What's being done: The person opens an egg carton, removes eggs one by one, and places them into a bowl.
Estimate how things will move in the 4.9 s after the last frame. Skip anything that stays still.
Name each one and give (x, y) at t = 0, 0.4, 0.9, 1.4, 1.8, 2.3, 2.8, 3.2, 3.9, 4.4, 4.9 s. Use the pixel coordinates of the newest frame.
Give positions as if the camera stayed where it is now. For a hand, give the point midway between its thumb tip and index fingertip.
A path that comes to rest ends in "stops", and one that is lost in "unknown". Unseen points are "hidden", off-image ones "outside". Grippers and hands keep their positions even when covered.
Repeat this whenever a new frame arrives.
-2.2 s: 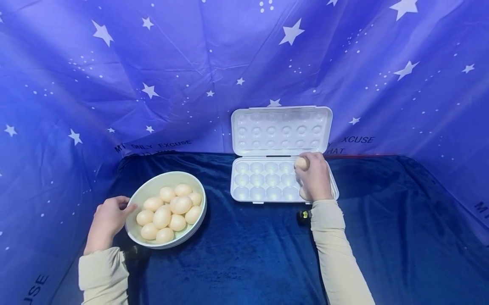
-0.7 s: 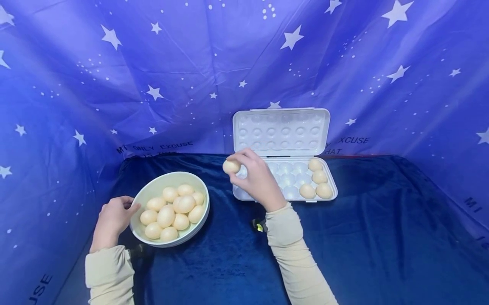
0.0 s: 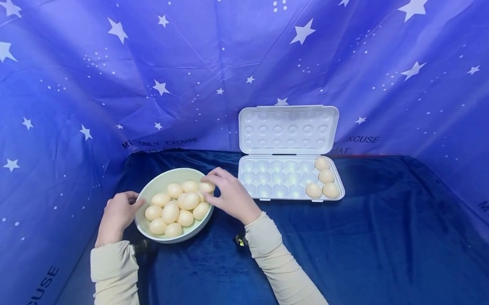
beige egg: (206, 187) (200, 195) (191, 201) stops
beige egg: (313, 191) (313, 191) (313, 191) (313, 191) (313, 191) (313, 191) hidden hidden (312, 190) (313, 181) (285, 169)
right hand: (208, 188) (201, 195) (195, 199) (198, 194) (213, 187) (247, 179) (281, 178) (303, 182) (317, 189) (316, 182) (288, 166)

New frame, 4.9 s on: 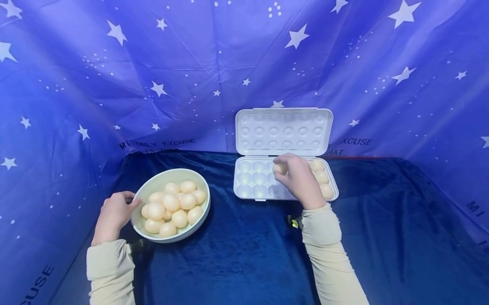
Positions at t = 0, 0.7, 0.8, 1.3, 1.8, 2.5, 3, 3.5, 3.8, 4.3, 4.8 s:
beige egg: (280, 169) (222, 183) (215, 185) (197, 198) (196, 202) stops
right hand: (282, 167) (223, 181) (216, 184) (198, 196) (196, 201) (197, 201) (223, 183) (256, 177) (271, 172) (293, 168) (307, 169)

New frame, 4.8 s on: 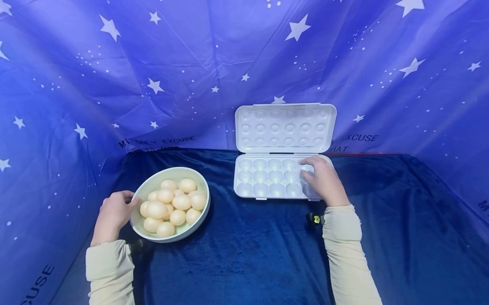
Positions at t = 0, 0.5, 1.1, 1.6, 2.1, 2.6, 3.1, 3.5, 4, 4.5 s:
beige egg: (323, 174) (322, 173) (323, 173) (323, 173) (323, 171) (321, 167) (309, 161) (289, 158) (245, 162) (206, 185)
right hand: (309, 167) (322, 171) (325, 173) (327, 171) (327, 170) (327, 165) (314, 160) (292, 157) (246, 162) (205, 184)

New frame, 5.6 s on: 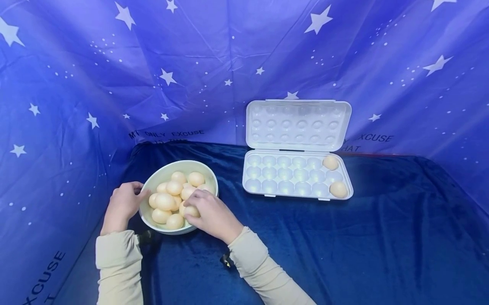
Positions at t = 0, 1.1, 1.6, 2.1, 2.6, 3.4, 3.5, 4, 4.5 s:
beige egg: (338, 190) (338, 190) (338, 190) (338, 190) (339, 189) (339, 189) (339, 188) (338, 186) (337, 178)
right hand: (190, 212) (194, 211) (220, 187) (273, 181) (313, 178) (341, 188) (341, 188) (342, 186) (342, 177)

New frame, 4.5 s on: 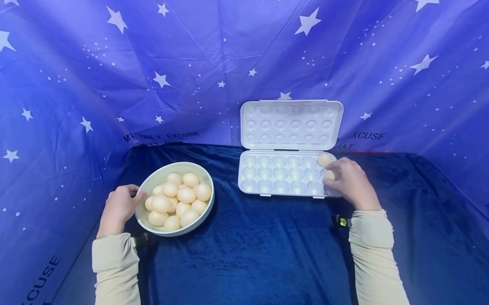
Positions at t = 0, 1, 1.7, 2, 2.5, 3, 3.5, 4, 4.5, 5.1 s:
beige egg: (330, 176) (263, 160) (199, 186) (189, 194) (189, 202) stops
right hand: (335, 175) (264, 160) (199, 187) (190, 193) (190, 200) (195, 194) (218, 177) (254, 165) (287, 157) (316, 155)

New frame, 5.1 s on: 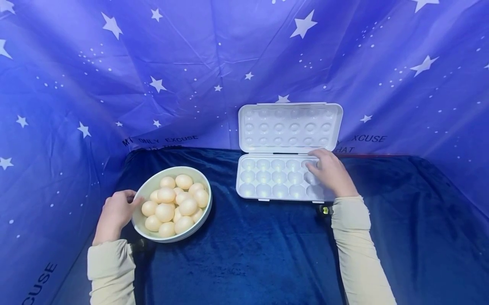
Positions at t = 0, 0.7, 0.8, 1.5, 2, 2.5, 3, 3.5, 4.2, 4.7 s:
beige egg: (323, 164) (323, 164) (324, 164) (324, 164) (327, 158) (325, 155) (322, 156) (320, 154) (309, 154) (294, 156)
right hand: (315, 159) (329, 162) (331, 162) (332, 163) (334, 157) (332, 155) (329, 155) (327, 154) (316, 154) (303, 156)

